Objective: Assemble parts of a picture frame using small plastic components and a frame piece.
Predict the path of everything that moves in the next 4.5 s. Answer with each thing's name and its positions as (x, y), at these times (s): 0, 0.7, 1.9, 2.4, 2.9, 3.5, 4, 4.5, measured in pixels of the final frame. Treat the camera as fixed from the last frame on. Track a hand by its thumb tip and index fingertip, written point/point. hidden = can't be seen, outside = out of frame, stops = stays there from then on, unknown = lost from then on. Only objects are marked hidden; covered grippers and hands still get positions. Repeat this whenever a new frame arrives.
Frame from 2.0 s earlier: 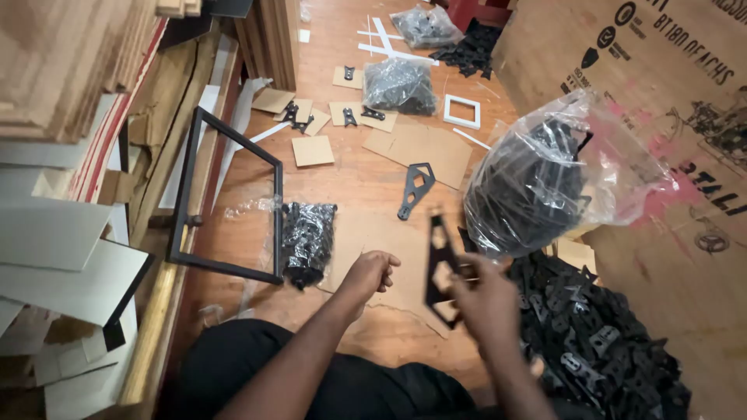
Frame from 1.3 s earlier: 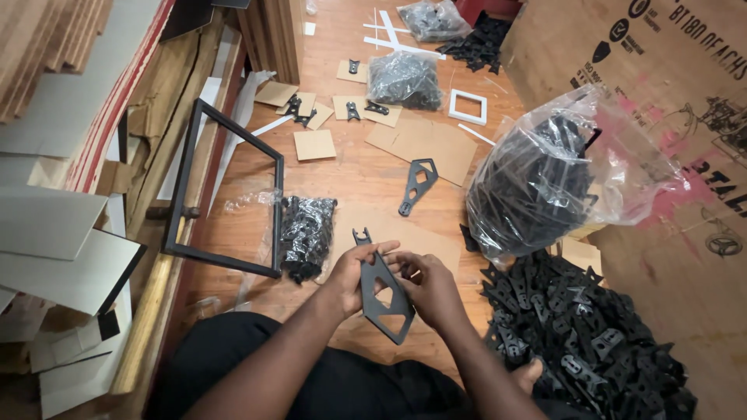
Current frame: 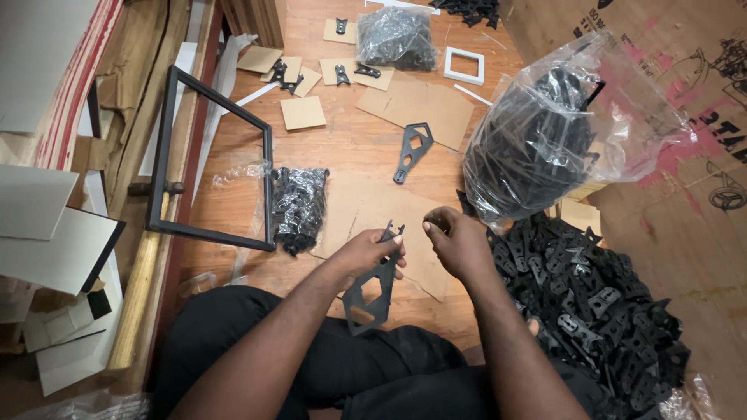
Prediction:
black plastic kite-shaped stand leg: (372, 286) (372, 285) (354, 244) (357, 243) (336, 245) (374, 266) (376, 273) (368, 269)
small black plastic hinge clip: (434, 224) (410, 233) (430, 227) (422, 220) (408, 234) (429, 220) (430, 214) (424, 219)
left hand: (401, 238)/(402, 253) (402, 234)/(395, 257) (407, 248)/(389, 233) (401, 234)/(393, 228) (372, 204)/(365, 227) (389, 232)/(393, 224) (394, 229)/(413, 227) (391, 220)/(386, 234)
right hand: (425, 225)/(430, 220) (403, 228)/(409, 252) (431, 224)/(430, 216) (433, 221)/(429, 211) (418, 229)/(413, 231) (439, 216)/(435, 219) (441, 210)/(437, 213) (434, 217)/(430, 215)

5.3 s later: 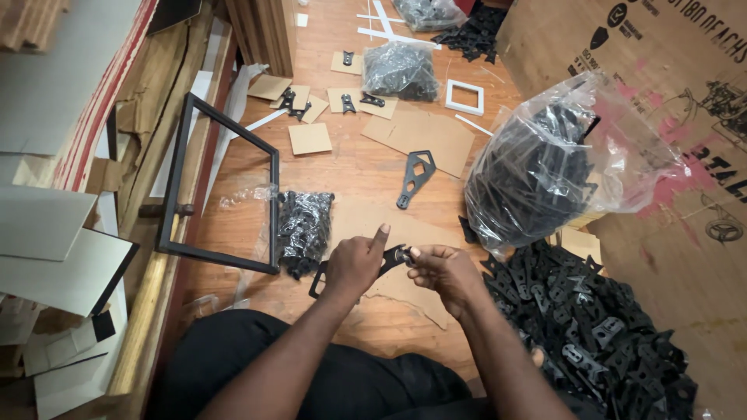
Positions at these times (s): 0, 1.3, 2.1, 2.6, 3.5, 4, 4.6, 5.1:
black plastic kite-shaped stand leg: (354, 271) (360, 261) (361, 265) (425, 177) stops
black plastic kite-shaped stand leg: hidden hidden hidden hidden hidden (585, 148) (669, 132) (395, 269)
small black plastic hinge clip: (405, 254) (410, 268) (407, 292) (417, 208) (417, 208) (417, 208) hidden hidden
small black plastic hinge clip: hidden hidden hidden hidden (376, 276) (386, 273) (387, 263) (408, 254)
left hand: (386, 225)/(375, 259) (402, 242)/(379, 261) (409, 254)/(389, 262) (340, 273)/(337, 268) (374, 288)/(375, 282) (393, 283)/(394, 274) (399, 267)/(398, 265) (377, 228)/(395, 243)
right hand: (416, 252)/(412, 255) (398, 272)/(412, 281) (405, 295)/(414, 304) (459, 221)/(459, 230) (564, 177)/(573, 177) (570, 183)/(585, 181) (639, 158)/(634, 158) (418, 263)/(402, 259)

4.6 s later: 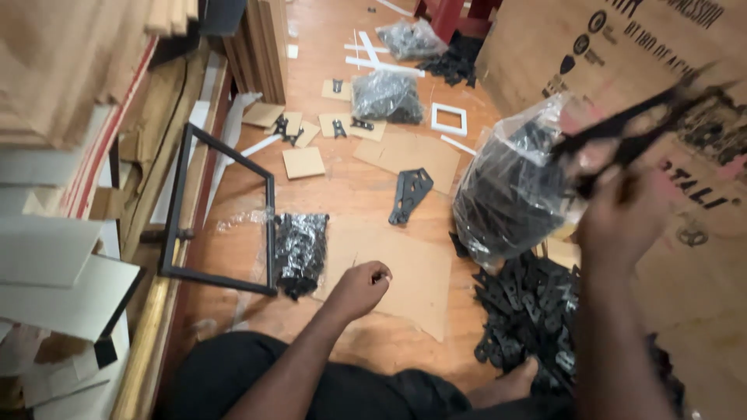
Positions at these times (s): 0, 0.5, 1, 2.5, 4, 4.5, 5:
black plastic kite-shaped stand leg: (630, 146) (388, 286) (391, 289) (378, 291) (371, 307) (373, 308) (402, 165)
small black plastic hinge clip: (378, 276) (398, 267) (418, 257) (422, 259) (411, 291) (419, 292) (396, 228)
left hand: (390, 280)/(389, 278) (367, 243)/(385, 257) (383, 250)/(403, 254) (397, 274)/(379, 290) (398, 292)/(381, 298) (397, 301)/(378, 303) (288, 261)/(287, 262)
right hand: (605, 170)/(602, 170) (407, 275)/(392, 272) (426, 254)/(420, 258) (430, 254)/(425, 256) (407, 288)/(429, 305) (404, 301)/(422, 313) (442, 242)/(435, 259)

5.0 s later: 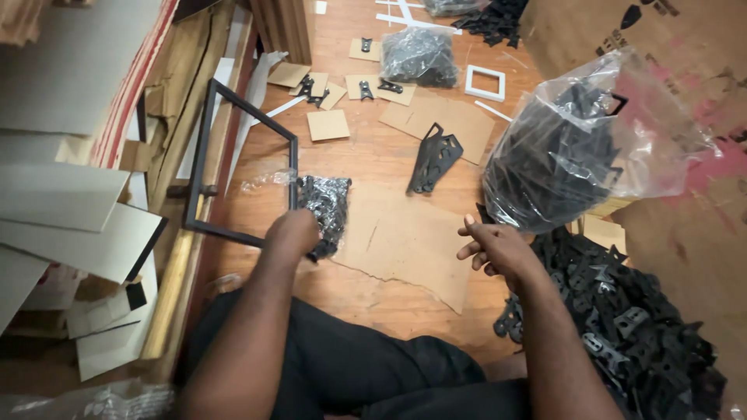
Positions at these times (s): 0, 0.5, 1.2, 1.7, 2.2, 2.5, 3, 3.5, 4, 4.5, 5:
black plastic kite-shaped stand leg: hidden hidden (600, 138) (694, 112) (706, 97) (450, 298) (395, 284) (398, 289) (397, 290) (388, 298) (378, 288)
small black plastic hinge clip: (419, 203) (399, 142) stops
small black plastic hinge clip: hidden hidden hidden (361, 235) (366, 236) (391, 242) (410, 247) (428, 253) (446, 235) (447, 237) (447, 247)
left hand: (309, 231)/(308, 231) (327, 244)/(325, 243) (336, 232)/(336, 230) (366, 239)/(367, 233) (369, 240)/(372, 231) (393, 241)/(402, 236) (403, 243)/(412, 246) (411, 255)/(415, 260) (414, 250)/(427, 251) (410, 256)/(414, 270) (417, 251)/(418, 261)
right hand: (469, 218)/(460, 236) (548, 183)/(534, 194) (581, 165)/(586, 162) (726, 104)/(730, 106) outside (470, 262)/(467, 245) (438, 242)/(426, 249) (428, 255)/(421, 259) (452, 241)/(447, 224) (444, 242)/(435, 239) (449, 248)/(445, 236)

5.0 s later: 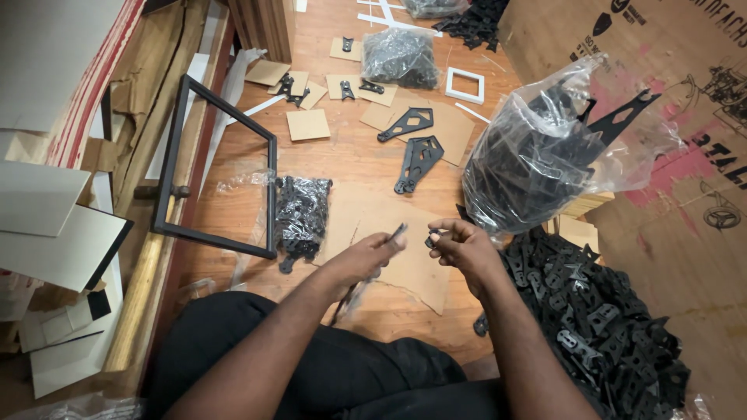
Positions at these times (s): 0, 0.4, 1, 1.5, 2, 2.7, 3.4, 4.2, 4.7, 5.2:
black plastic kite-shaped stand leg: (364, 280) (383, 303) (377, 295) (375, 299) (371, 300) (366, 303) (433, 203) (441, 156) stops
black plastic kite-shaped stand leg: (616, 120) (616, 120) (616, 120) (616, 120) (616, 120) (616, 120) (616, 120) (624, 125) (637, 150) (539, 186)
small black plastic hinge clip: (432, 239) (430, 238) (424, 254) (416, 265) (418, 270) (424, 281) (470, 232) (440, 189) stops
left hand: (403, 243)/(404, 253) (407, 263)/(414, 271) (412, 271)/(401, 282) (408, 279)/(400, 287) (405, 290)/(397, 293) (405, 293)/(390, 293) (376, 225)/(370, 224) (298, 232)/(298, 231) (299, 232)/(298, 229) (290, 223)/(292, 225)
right hand: (434, 240)/(430, 229) (434, 234)/(429, 228) (427, 244)/(429, 254) (421, 249)/(423, 277) (403, 282)/(420, 293) (408, 287)/(444, 297) (466, 224)/(461, 226) (581, 148)/(588, 138) (568, 155)/(579, 162) unknown

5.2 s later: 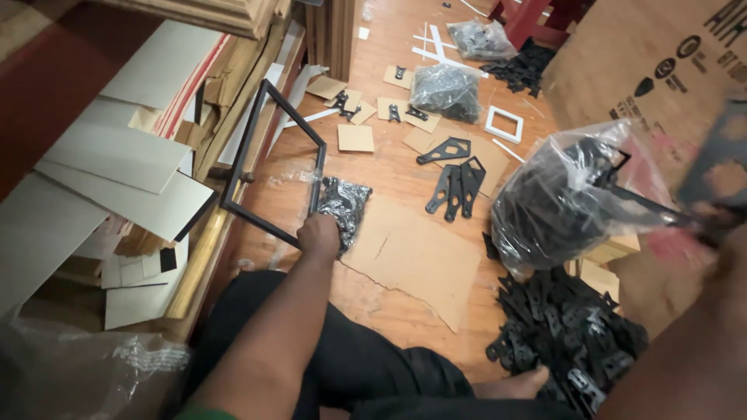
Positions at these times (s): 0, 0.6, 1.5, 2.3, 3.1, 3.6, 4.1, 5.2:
black plastic kite-shaped stand leg: (567, 220) (399, 252) (411, 293) (414, 289) (417, 294) (407, 281) (405, 273) (381, 255)
small black plastic hinge clip: hidden (398, 217) (468, 252) (448, 271) (449, 282) (414, 270) stops
left hand: (326, 223)/(326, 226) (393, 220)/(397, 216) (431, 283)/(445, 269) (436, 278)/(428, 286) (434, 286)/(425, 289) (419, 240)/(409, 277) (400, 230)/(402, 271) (424, 233)/(411, 260)

